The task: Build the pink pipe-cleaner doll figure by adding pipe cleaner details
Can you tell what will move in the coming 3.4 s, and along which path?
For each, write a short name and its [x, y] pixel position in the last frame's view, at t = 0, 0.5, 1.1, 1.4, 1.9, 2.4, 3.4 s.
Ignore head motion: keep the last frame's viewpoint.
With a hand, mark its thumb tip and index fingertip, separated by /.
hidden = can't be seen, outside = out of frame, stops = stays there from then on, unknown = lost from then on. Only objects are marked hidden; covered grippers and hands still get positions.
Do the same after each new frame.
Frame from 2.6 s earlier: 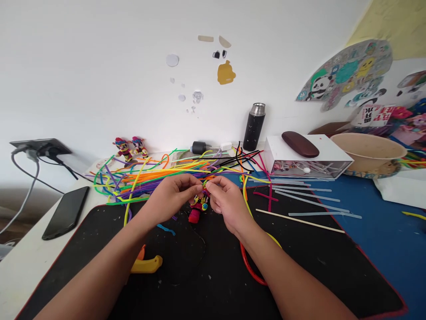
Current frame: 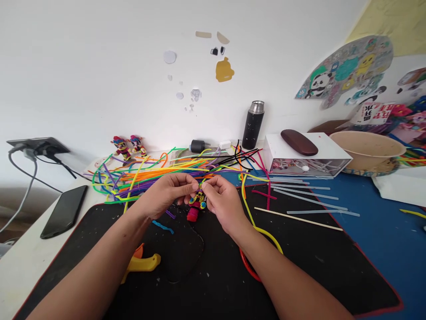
small pipe cleaner piece: [200, 185] [202, 185] [201, 185] [198, 186] [197, 190] [196, 189] [191, 188]
left hand: [203, 188]/[197, 191] [208, 189]/[200, 192] [203, 187]/[199, 194] [199, 187]/[196, 192] [200, 192]/[194, 196] [199, 190]/[193, 196] [197, 190]/[188, 193]

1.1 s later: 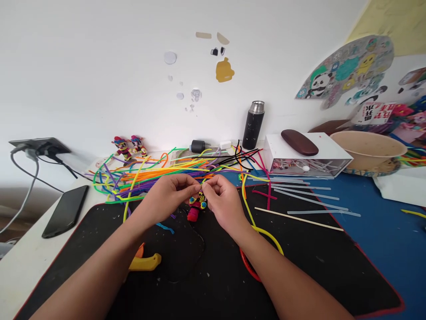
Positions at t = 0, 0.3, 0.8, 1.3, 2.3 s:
small pipe cleaner piece: [201, 185] [199, 186] [197, 190] [197, 189] [191, 188]
left hand: [203, 187]/[199, 194] [199, 186]/[196, 192] [200, 192]/[195, 196] [199, 190]/[193, 196] [197, 189]/[188, 193]

